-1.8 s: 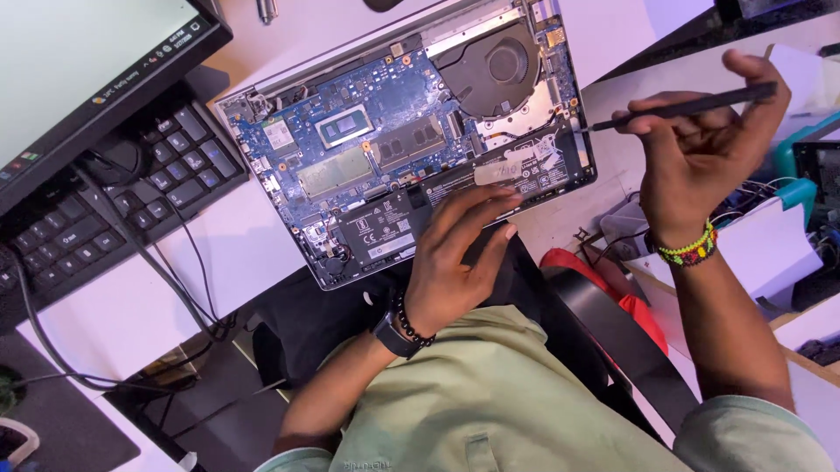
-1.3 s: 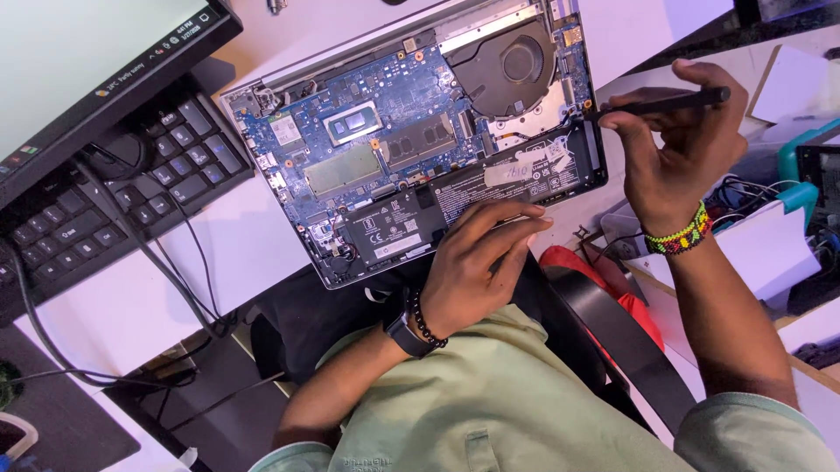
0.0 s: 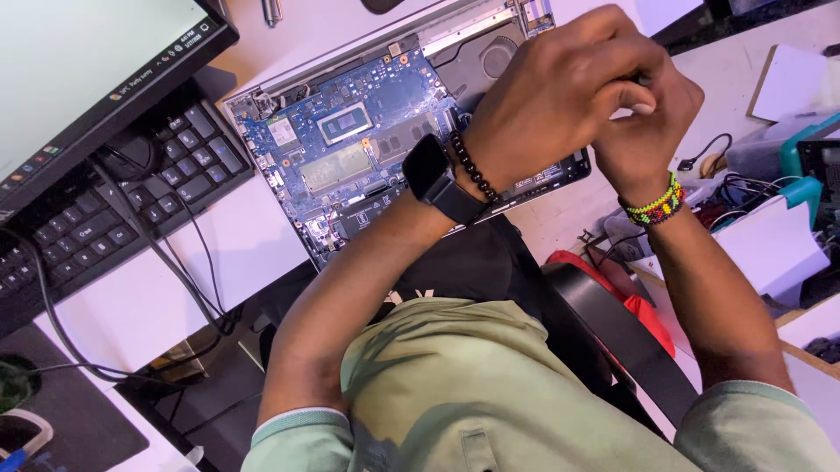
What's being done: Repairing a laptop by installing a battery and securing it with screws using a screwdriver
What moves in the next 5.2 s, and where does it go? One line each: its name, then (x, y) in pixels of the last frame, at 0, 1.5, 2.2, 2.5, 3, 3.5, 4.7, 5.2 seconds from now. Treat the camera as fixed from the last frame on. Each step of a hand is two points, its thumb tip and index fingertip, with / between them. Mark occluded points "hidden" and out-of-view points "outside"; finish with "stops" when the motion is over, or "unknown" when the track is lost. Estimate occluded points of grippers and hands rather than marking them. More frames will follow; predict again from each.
black precision screwdriver: hidden (635, 76) (630, 98) (635, 101) (580, 236) (519, 256) (490, 322) (458, 347)
tiny screw: hidden hidden hidden hidden hidden hidden (425, 305) (391, 313)
left hand: (650, 91)/(658, 80) (608, 81)/(644, 75) (604, 93)/(646, 80) (587, 104)/(648, 83) (451, 51)/(440, 15) outside (425, 316)/(426, 302) (396, 310)/(399, 304)
right hand: (609, 80)/(615, 73) (589, 98)/(604, 115) (616, 90)/(624, 129) (612, 99)/(627, 130) (564, 178)/(556, 199) (507, 276)/(525, 282) (458, 334)/(475, 329) (417, 347)/(415, 358)

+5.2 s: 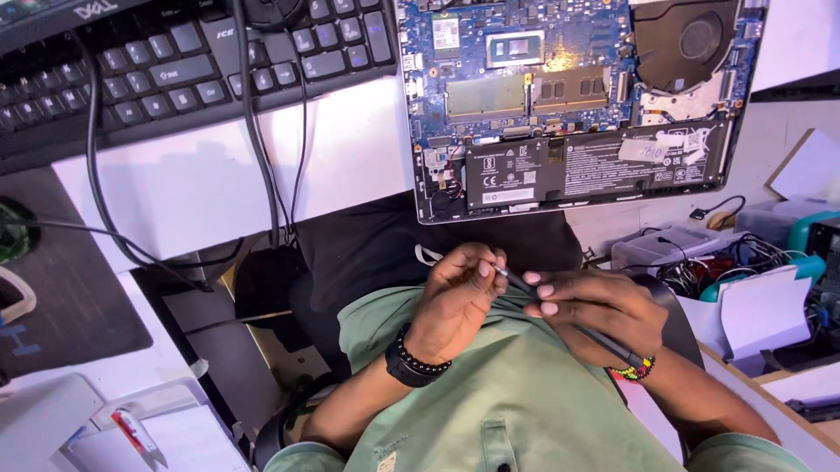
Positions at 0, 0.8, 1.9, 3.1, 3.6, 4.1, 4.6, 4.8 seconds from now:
black precision screwdriver: (572, 319) (569, 303) (541, 230) (518, 249) (517, 246) (515, 243) (513, 240) (491, 250)
left hand: (487, 265)/(491, 260) (487, 256)/(494, 249) (471, 251)/(475, 235) (468, 244)/(542, 209) (486, 227)/(527, 246) (479, 222)/(518, 234) (478, 267)/(462, 289) (484, 245)/(482, 221)
right hand: (538, 307)/(539, 318) (539, 289)/(544, 296) (513, 228)/(545, 211) (519, 232)/(547, 252) (508, 235)/(522, 241) (498, 236)/(506, 241) (485, 240)/(484, 229) (486, 243)/(471, 231)

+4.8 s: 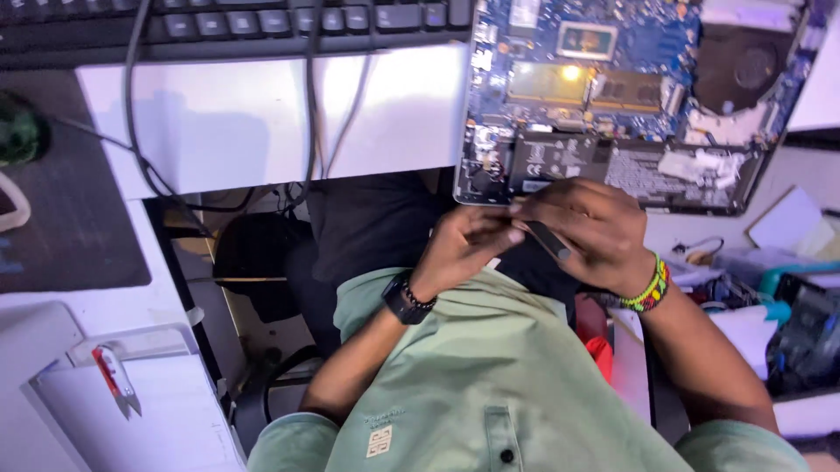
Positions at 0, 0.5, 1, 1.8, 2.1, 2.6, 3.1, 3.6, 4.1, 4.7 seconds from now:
black precision screwdriver: (543, 237) (536, 239) (622, 292) (600, 288) (598, 290) (598, 291) (598, 291) (601, 284) (754, 342) (684, 346)
tiny screw: hidden hidden hidden hidden hidden hidden hidden hidden (693, 285) (613, 299)
left hand: (520, 236)/(518, 213) (510, 209)/(520, 206) (578, 225)/(575, 213) outside outside outside outside outside (691, 281)/(688, 272) (605, 298)/(601, 291)
right hand: (540, 230)/(525, 216) (521, 217)/(519, 212) (585, 286)/(588, 282) (606, 309)/(584, 293) (598, 311)/(583, 292) (594, 306)/(579, 289) (597, 308)/(579, 290) (594, 298)/(586, 284) (719, 348)/(707, 315) (660, 341)/(670, 336)

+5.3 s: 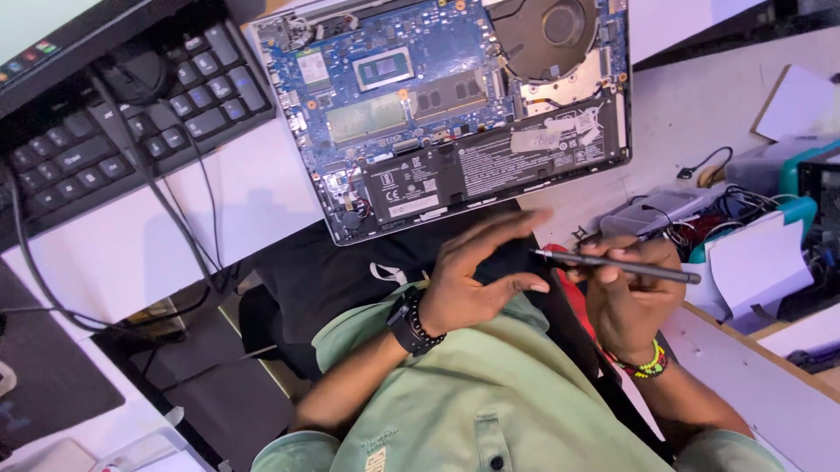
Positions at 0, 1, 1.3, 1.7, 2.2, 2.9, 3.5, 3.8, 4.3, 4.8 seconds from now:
black precision screwdriver: (619, 266) (701, 175) (698, 176) (694, 174) hidden hidden hidden hidden hidden (671, 183)
left hand: (553, 278)/(539, 216) (565, 192)/(597, 160) (568, 192)/(597, 159) (626, 180)/(645, 144) (689, 162)/(752, 171) (726, 218)/(752, 197) (718, 178)/(752, 185) (687, 171)/(741, 191) (716, 174)/(731, 186) (595, 210)/(600, 192)
right hand: (610, 267)/(621, 257) (676, 168)/(712, 158) (671, 170)/(706, 157) (667, 161)/(659, 171) (671, 172)/(691, 165) (678, 178)/(676, 173) (681, 176)/(697, 162) (675, 183)/(679, 178) (674, 184)/(706, 215) (645, 171)/(643, 178)

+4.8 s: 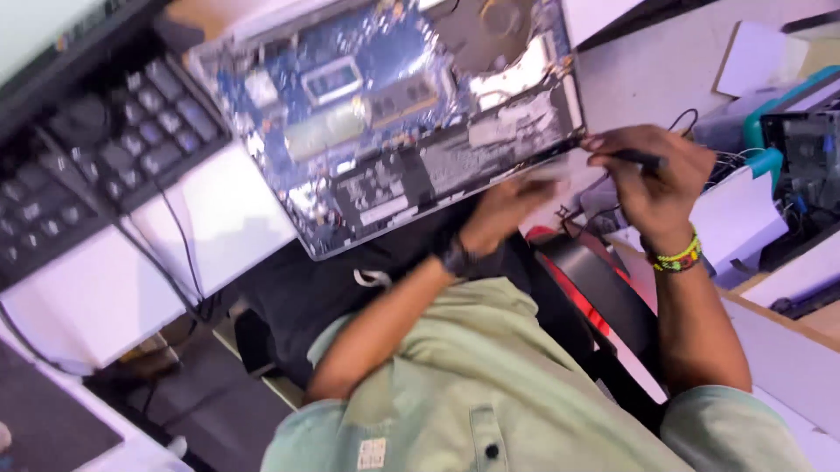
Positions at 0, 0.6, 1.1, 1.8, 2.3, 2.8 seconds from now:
black precision screwdriver: (622, 155) (628, 150) (659, 156) (602, 175) (595, 172) (593, 173)
left hand: (562, 189)/(565, 171) (565, 166)/(567, 140) (579, 173)/(591, 162) (575, 144)/(585, 145) (420, 209)/(392, 162) (402, 215)/(379, 187)
right hand: (596, 147)/(597, 153) (592, 137)/(611, 139) (665, 150)/(642, 157) (594, 172)/(598, 169) (589, 176)/(594, 172) (584, 174)/(590, 175)

